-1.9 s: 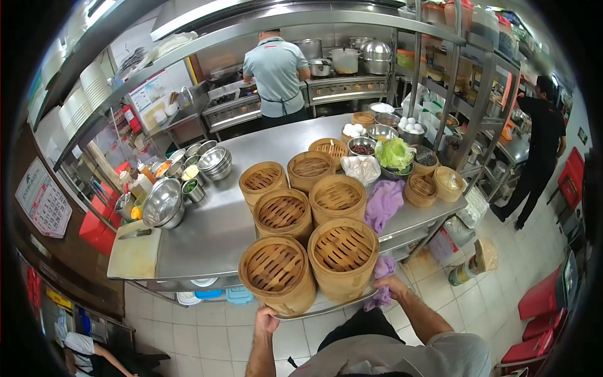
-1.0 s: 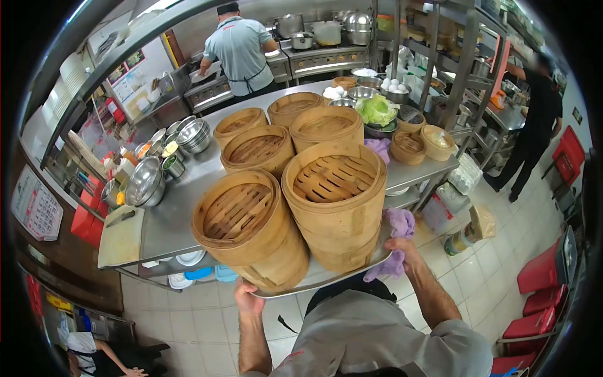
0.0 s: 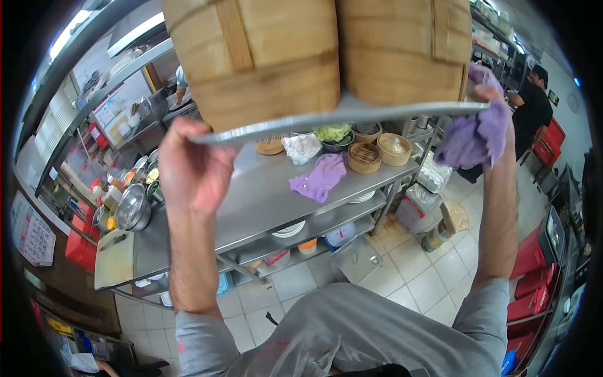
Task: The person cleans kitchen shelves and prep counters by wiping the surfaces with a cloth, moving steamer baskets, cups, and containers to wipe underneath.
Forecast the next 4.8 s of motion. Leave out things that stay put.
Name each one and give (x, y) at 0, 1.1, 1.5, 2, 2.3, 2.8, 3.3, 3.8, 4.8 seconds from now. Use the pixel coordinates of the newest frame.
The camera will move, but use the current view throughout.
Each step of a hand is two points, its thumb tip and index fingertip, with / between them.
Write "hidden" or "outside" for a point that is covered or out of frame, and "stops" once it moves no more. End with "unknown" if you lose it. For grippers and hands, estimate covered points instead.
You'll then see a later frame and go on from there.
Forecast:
metal tray of stacked bamboo steamers: (325, 66) outside outside outside outside outside outside stops
purple cleaning cloth: (476, 127) (445, 29) (430, 19) (402, 8) (392, 8) (377, 23) (267, 0) (111, 88) (224, 12)
left hand: (187, 130)/(211, 101) outside outside outside outside outside (196, 205)/(186, 202) (128, 250)/(123, 249) (90, 61)/(89, 53)
right hand: (479, 89)/(465, 76) (446, 5)/(434, 1) outside outside outside (377, 8)/(378, 12) outside (104, 98)/(97, 91) (219, 6)/(218, 3)

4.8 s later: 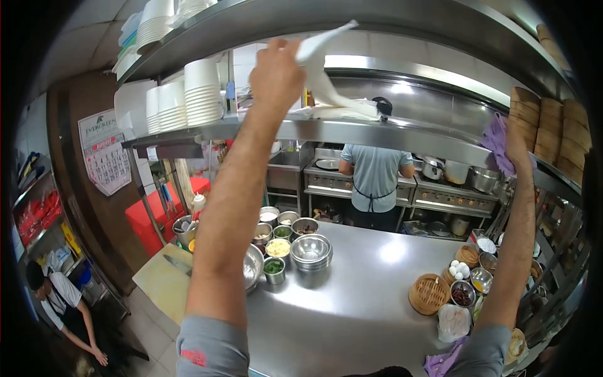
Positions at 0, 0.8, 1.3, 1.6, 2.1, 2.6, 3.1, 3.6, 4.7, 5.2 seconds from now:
purple cleaning cloth: (499, 141) (419, 120) (434, 131) (526, 167) (542, 174) (551, 176) (577, 184) (383, 111) (364, 114) (215, 126)
pile of white cloths: (334, 94) (359, 99) (380, 102) (484, 130) (494, 136) stops
stack of paper order slips: (264, 94) (264, 94) (264, 94) (264, 94) (264, 94) (269, 95) (432, 109) (457, 109) stops
left hand: (299, 54)/(301, 36) (373, 108)/(344, 102) (386, 115)/(358, 111) (496, 149)/(470, 131) (401, 76)/(378, 41) (275, 101)/(275, 87) (437, 108)/(432, 101) (354, 132)/(341, 101) (194, 98)/(171, 81) (203, 95)/(177, 81)
right hand: (498, 129)/(495, 121) (418, 107)/(393, 102) (428, 117)/(417, 117) (523, 149)/(513, 150) (540, 159)/(533, 158) (553, 161)/(541, 149) (575, 181)/(575, 147) (370, 96)/(379, 91) (345, 112)/(369, 113) (203, 126)/(219, 134)

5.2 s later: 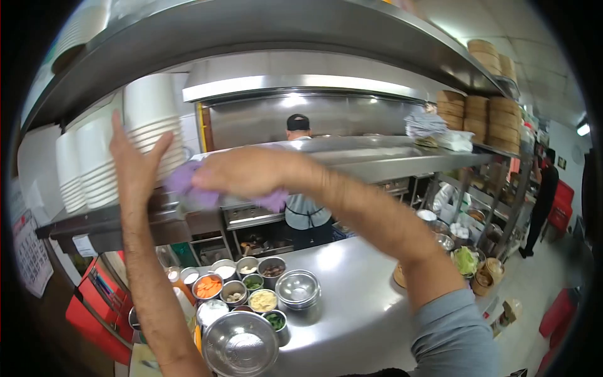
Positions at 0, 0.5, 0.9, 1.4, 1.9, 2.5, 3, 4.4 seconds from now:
purple cleaning cloth: (212, 186) (427, 164) (399, 175) (407, 171) (357, 190) (392, 236) (363, 260) (414, 291)
tall stack of white paper cups: (154, 124) (194, 120) (364, 103) (392, 109) stops
stack of wide white paper bowls: (99, 160) (99, 160) (99, 160) (99, 160) (102, 161) (305, 117) (338, 115) (338, 115)
stack of white paper bowls: (69, 172) (69, 172) (69, 172) (69, 172) (69, 172) (69, 172) (73, 180) (248, 118)
left hand: (167, 134)/(117, 111) (222, 130)/(163, 92) (385, 128)/(336, 73) (196, 63)/(149, 44) (102, 130)/(89, 123) (326, 86)/(282, 67) (91, 116)/(62, 105) (262, 82)/(221, 66)
right hand: (202, 189)/(211, 197) (426, 154)/(430, 148) (394, 178)/(401, 166) (407, 172)/(411, 161) (364, 182)/(366, 166) (406, 233)/(402, 211) (381, 262)/(378, 236) (421, 287)/(424, 269)

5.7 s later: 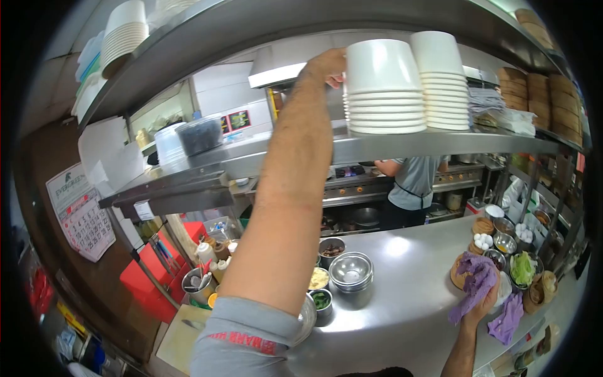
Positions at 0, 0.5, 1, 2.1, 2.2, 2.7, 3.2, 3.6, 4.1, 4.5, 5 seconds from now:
purple cleaning cloth: (474, 283) (461, 288) (448, 267) (141, 199) (148, 195) (284, 129) (194, 178) (276, 155) (282, 159) stops
stack of white paper bowls: (346, 99) (342, 81) stops
plastic tub with dark contents: (200, 136) (212, 131) (225, 125) (105, 141) (114, 134) (101, 163) (149, 126) (262, 118) (296, 112) stops
stack of clear plastic containers: (170, 145) (170, 145) (170, 145) (170, 145) (170, 145) (170, 145) (170, 145) (170, 145) (170, 145) (197, 133) (266, 116)
left hand: (352, 64)/(358, 58) (245, 95)/(238, 79) (221, 116)/(217, 108) (94, 141)/(89, 137) (101, 135)/(96, 132) (87, 164)/(82, 159) (131, 126)/(124, 121) (235, 110)/(229, 101) (181, 120)/(173, 100) (191, 134)/(188, 117) (253, 114)/(255, 87)
right hand: (484, 277)/(484, 268) (475, 282)/(472, 270) (470, 256)/(453, 236) (126, 191)/(140, 186) (137, 197)/(148, 187) (278, 133)/(298, 120) (183, 170)/(201, 169) (293, 157)/(295, 138) (294, 167)/(299, 149) stops

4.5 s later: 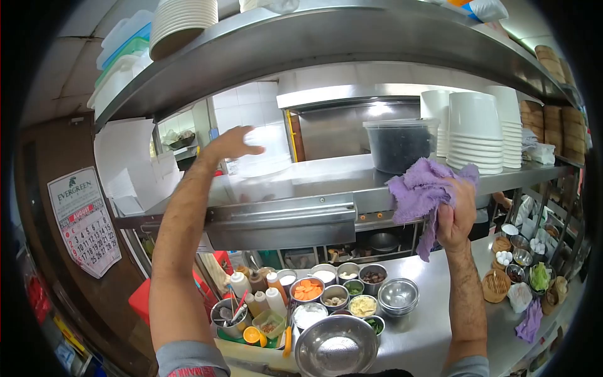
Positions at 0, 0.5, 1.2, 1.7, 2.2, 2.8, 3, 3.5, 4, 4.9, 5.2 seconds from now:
purple cleaning cloth: (424, 193) (427, 195) (480, 225) (374, 323) (336, 351) outside outside (530, 260) (217, 213) (209, 181) (199, 186)
stack of clear plastic containers: (258, 151) (354, 141) stops
stack of white takeout boxes: (137, 170) (137, 170) (126, 172) (125, 169) (128, 174) (370, 355) (448, 359) (440, 366) (425, 373) stops
left hand: (263, 151)/(252, 130) (354, 139)/(351, 110) (144, 200)/(132, 169) (132, 196)/(121, 176) (104, 215)/(93, 181) outside outside outside (160, 324)/(148, 312) (156, 269)/(154, 268) (154, 268)/(152, 269)
right hand: (441, 203)/(441, 185) (442, 204)/(443, 184) (498, 213)/(492, 189) (391, 312)/(398, 277) (325, 344)/(331, 326) outside outside (541, 243)/(535, 220) (193, 194)/(210, 193) (195, 186)/(211, 181) (195, 189)/(206, 189)

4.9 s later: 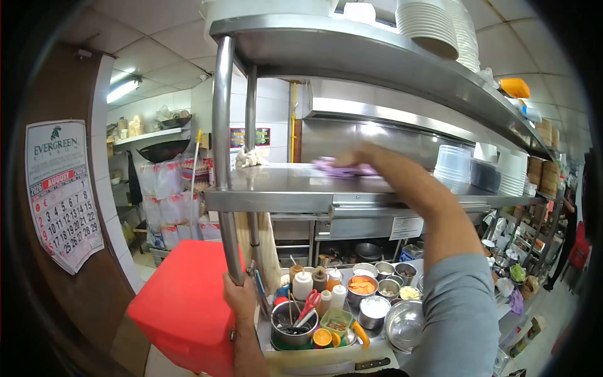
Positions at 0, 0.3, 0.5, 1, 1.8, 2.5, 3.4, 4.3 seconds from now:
purple cleaning cloth: (341, 168) (336, 170) (415, 172) (344, 172) (434, 181) (474, 199) (498, 204) (236, 250)
left hand: (244, 275)/(237, 273) (245, 274)/(239, 276) (245, 274)/(238, 275) (246, 275)/(239, 274) (243, 278)/(235, 276) (245, 276)/(236, 274) (242, 276)/(232, 272) (165, 340)/(150, 321)
right hand: (327, 169)/(333, 168) (342, 173)/(337, 175) (402, 168)/(410, 170) (345, 172)/(345, 176) (425, 183)/(417, 179) (470, 199)/(465, 192) (498, 208)/(502, 199) (226, 273)/(241, 255)

